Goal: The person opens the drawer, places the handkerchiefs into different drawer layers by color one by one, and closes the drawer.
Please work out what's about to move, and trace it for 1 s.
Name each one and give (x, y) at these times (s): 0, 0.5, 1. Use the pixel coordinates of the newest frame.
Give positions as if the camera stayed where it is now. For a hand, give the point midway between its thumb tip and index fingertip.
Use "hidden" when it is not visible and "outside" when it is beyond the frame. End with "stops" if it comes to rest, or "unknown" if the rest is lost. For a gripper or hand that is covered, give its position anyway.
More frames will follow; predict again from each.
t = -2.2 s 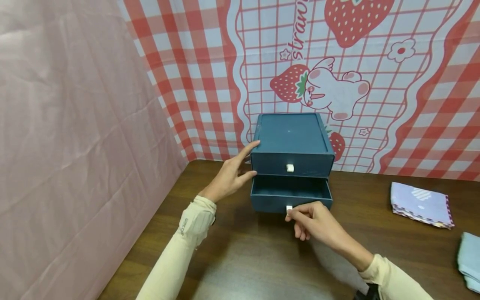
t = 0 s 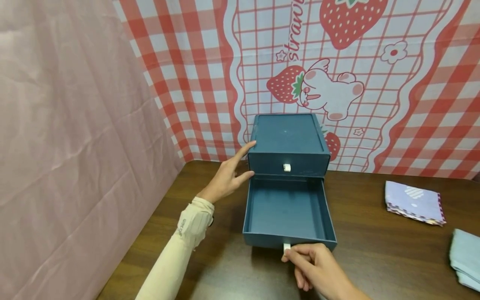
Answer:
right hand: (287, 254) (289, 257) (306, 272)

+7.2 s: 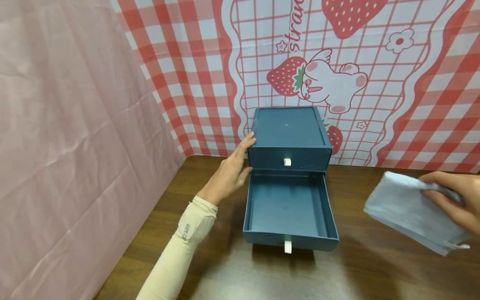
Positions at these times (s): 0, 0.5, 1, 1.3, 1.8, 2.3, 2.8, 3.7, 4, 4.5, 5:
light blue folded handkerchief: (415, 212) (391, 202) (369, 193) (356, 188) (320, 187) (291, 191) (285, 202) (285, 207) (284, 206) (287, 203) (294, 202)

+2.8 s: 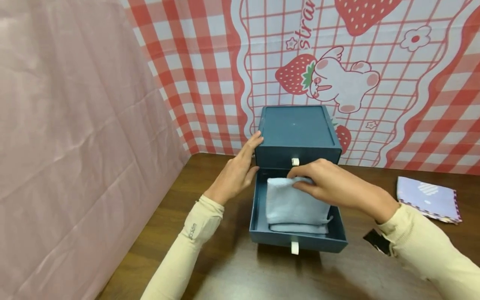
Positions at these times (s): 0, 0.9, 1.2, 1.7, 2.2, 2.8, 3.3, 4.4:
teal drawer with white pull tab: (295, 236) (295, 236) (295, 236) (295, 236) (295, 236) (295, 236) (298, 238) (299, 217)
light blue folded handkerchief: (296, 204) (296, 208) (295, 208) (300, 206) (311, 206) stops
right hand: (292, 184) (296, 200) (301, 210) (302, 212) (300, 260) (296, 282) (286, 255) (287, 228)

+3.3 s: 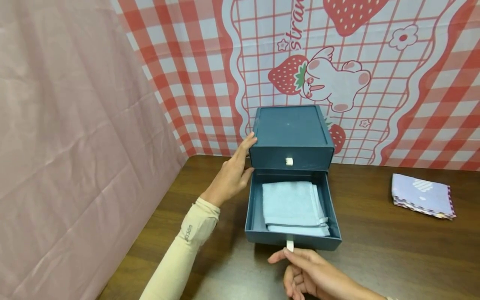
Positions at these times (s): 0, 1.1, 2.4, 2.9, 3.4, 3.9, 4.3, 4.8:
teal drawer with white pull tab: (292, 237) (293, 216) (290, 177) stops
teal drawer with white pull tab: hidden hidden (281, 193) (281, 193) (281, 193) (292, 195) (292, 199) (292, 205)
left hand: (259, 154) (259, 154) (258, 154) (258, 156) (264, 163) stops
right hand: (280, 254) (281, 227) (280, 183) (290, 189) (291, 205) (289, 205) (289, 210) (291, 223)

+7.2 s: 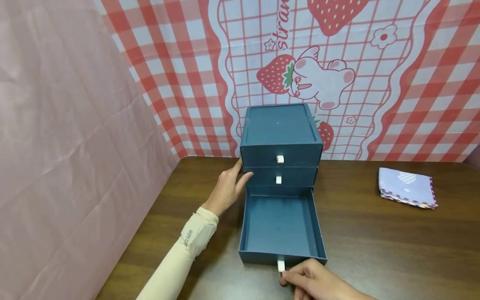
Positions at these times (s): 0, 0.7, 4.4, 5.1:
right hand: (287, 280) (347, 245) (431, 179) (422, 165)

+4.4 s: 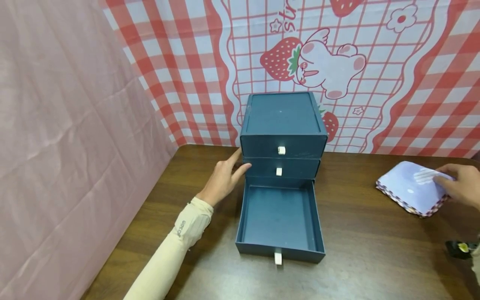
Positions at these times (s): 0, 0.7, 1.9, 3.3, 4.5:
lavender handkerchief with checkered trim: (413, 188) (410, 176) (369, 187) (278, 220) (281, 214)
right hand: (438, 176) (432, 161) (385, 167) (291, 202) (292, 192)

